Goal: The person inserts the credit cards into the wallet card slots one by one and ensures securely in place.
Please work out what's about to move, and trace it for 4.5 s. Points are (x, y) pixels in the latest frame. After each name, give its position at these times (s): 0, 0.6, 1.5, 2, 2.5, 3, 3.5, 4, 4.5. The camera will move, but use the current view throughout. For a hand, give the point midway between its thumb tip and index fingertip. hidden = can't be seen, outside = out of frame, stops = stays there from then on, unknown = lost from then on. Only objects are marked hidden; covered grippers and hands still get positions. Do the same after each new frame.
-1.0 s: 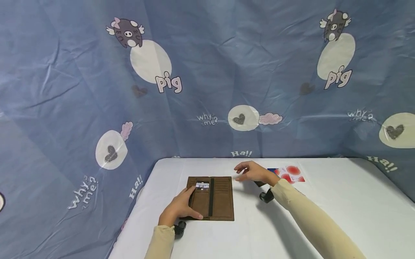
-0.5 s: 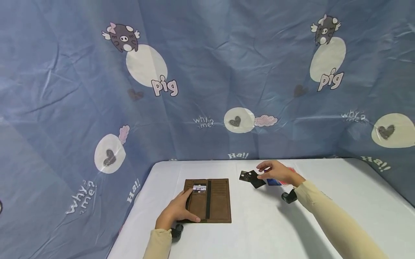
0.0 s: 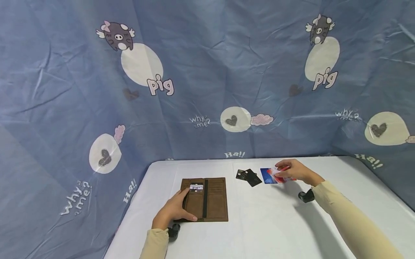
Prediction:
red and white credit card: (287, 173) (287, 173) (287, 173) (286, 174) (289, 176) (293, 175) (293, 169) (285, 168) (278, 168)
right hand: (270, 171) (281, 172) (281, 172) (283, 171) (289, 179) (294, 179) (289, 166) (282, 163) (274, 164)

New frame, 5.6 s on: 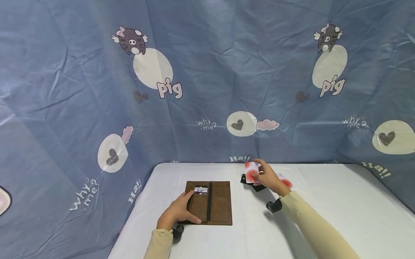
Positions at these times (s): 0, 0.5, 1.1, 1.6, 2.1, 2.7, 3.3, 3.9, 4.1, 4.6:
red and white credit card: (252, 172) (241, 175) (230, 178) (223, 185) (221, 186) (219, 188) (220, 188) stops
right hand: (248, 168) (237, 171) (226, 174) (219, 180) (216, 181) (214, 185) (216, 186) (215, 189) stops

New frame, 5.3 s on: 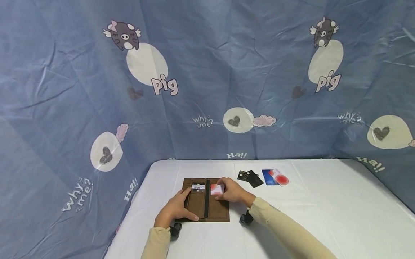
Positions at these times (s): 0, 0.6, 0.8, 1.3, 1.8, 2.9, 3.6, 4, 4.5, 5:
right hand: (212, 192) (212, 195) (212, 195) (211, 198) (211, 199) (232, 184) (249, 175) (256, 172) (263, 175) (270, 174)

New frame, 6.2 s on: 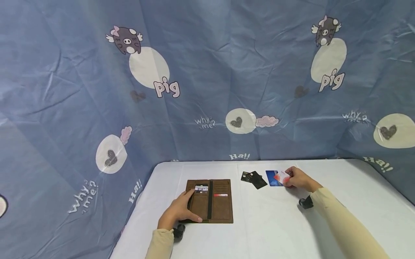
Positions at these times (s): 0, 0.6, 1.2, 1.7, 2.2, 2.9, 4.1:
red and white credit card: (283, 178) (284, 172) (274, 170) (266, 165) (253, 164) (239, 170) (223, 182)
right hand: (281, 179) (282, 172) (269, 164) (261, 160) (249, 157) (235, 164) (218, 176)

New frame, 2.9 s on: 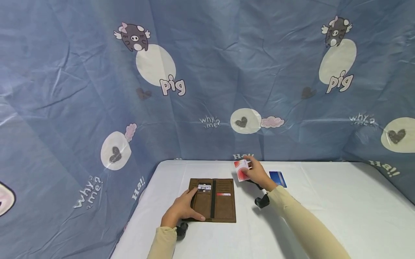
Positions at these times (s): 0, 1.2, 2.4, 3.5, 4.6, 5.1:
red and white credit card: (243, 170) (227, 182) (223, 184) (224, 187) (223, 189) (223, 191)
right hand: (238, 164) (222, 175) (218, 179) (220, 185) (217, 191) (217, 193)

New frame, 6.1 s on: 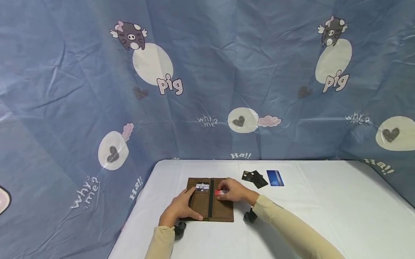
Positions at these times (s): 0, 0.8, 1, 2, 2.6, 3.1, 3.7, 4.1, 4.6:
right hand: (214, 195) (225, 184) (230, 182) (257, 175) (267, 172) (271, 173) (268, 176) stops

